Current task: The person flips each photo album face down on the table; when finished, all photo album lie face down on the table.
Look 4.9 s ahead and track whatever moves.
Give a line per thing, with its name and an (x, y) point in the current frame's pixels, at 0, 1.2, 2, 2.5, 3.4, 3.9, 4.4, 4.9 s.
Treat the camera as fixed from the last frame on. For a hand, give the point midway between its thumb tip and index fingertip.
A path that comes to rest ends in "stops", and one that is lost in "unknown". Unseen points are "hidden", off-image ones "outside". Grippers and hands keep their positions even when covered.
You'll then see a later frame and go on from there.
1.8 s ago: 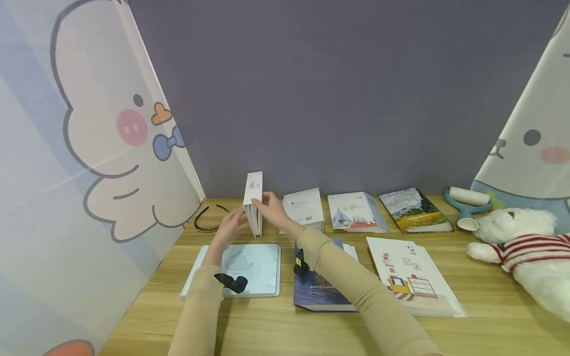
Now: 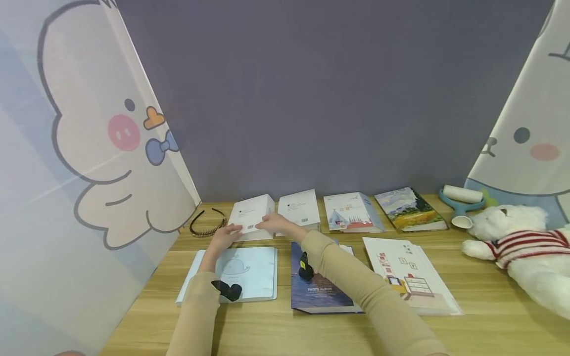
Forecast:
cream photo album with room illustration: (410, 275) (410, 275) (410, 275) (410, 275) (408, 269) (405, 267) (403, 262) (397, 255)
left hand: (237, 234) (253, 219) (333, 230) (364, 251) (375, 258) (377, 263) (379, 246) (379, 241)
right hand: (256, 225) (285, 206) (348, 212) (379, 240) (402, 269) (401, 287) (400, 275) (401, 264)

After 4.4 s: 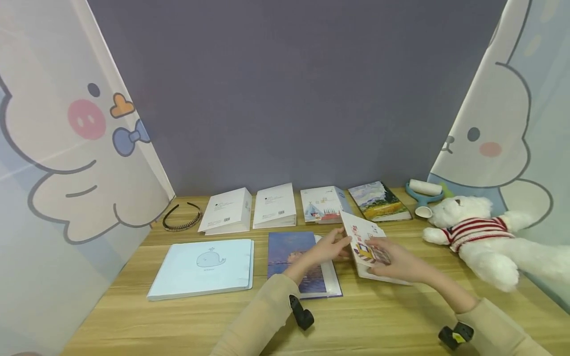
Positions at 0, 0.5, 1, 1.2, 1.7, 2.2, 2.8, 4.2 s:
cream photo album with room illustration: (371, 248) (366, 242) (368, 238) (370, 235) (377, 233) (382, 237) (380, 244) (380, 253)
left hand: (350, 235) (351, 230) (358, 231) (360, 231) (367, 234) (370, 241) (364, 249) (360, 254)
right hand: (369, 260) (370, 251) (374, 236) (380, 231) (390, 227) (397, 223) (400, 232) (401, 252)

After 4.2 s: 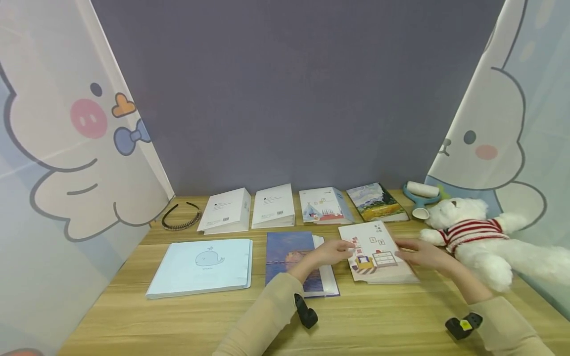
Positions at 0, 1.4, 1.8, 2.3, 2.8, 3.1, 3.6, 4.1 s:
dark blue photo album: (300, 263) (300, 263) (300, 263) (300, 263) (301, 263) (300, 260) (291, 250) (284, 247)
left hand: (357, 254) (307, 234) (280, 235) (266, 245) (271, 254) (271, 251) (262, 233) (260, 232)
right hand: (398, 252) (348, 229) (324, 235) (312, 253) (313, 258) (310, 253) (298, 243) (283, 246)

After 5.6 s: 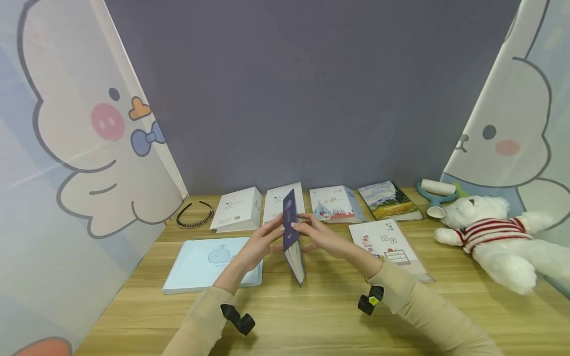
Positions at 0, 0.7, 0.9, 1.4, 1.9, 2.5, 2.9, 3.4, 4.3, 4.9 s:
dark blue photo album: (293, 237) (302, 239) (305, 240) (309, 244) (309, 249) stops
left hand: (282, 224) (288, 228) (292, 233) (293, 242) (287, 246) (285, 249) (284, 246) (282, 245) (282, 245) (257, 236)
right hand: (294, 222) (305, 226) (308, 227) (317, 227) (321, 233) (323, 243) (324, 248) (324, 245) (324, 244) (301, 237)

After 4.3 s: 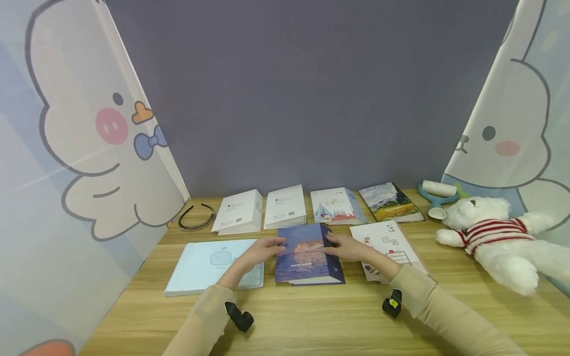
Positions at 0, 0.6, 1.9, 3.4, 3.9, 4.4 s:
left hand: (284, 247) (258, 237) (183, 251) (169, 235) (175, 227) (187, 223)
right hand: (325, 245) (303, 238) (213, 265) (189, 262) (179, 249) (193, 233)

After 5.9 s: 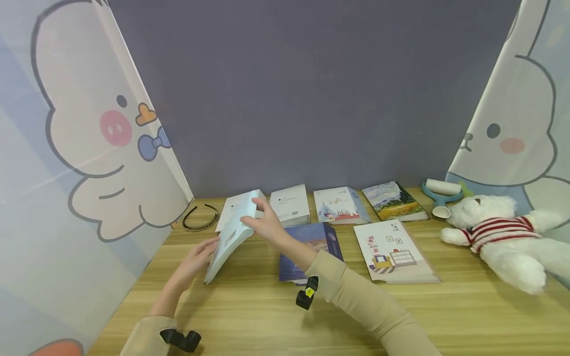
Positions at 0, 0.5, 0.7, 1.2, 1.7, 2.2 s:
light blue whale photo album: (233, 236) (238, 242) (238, 245) (232, 253) stops
left hand: (212, 244) (208, 255) (208, 258) (204, 262) stops
right hand: (243, 209) (257, 217) (261, 222) (264, 239) (263, 250) (265, 261)

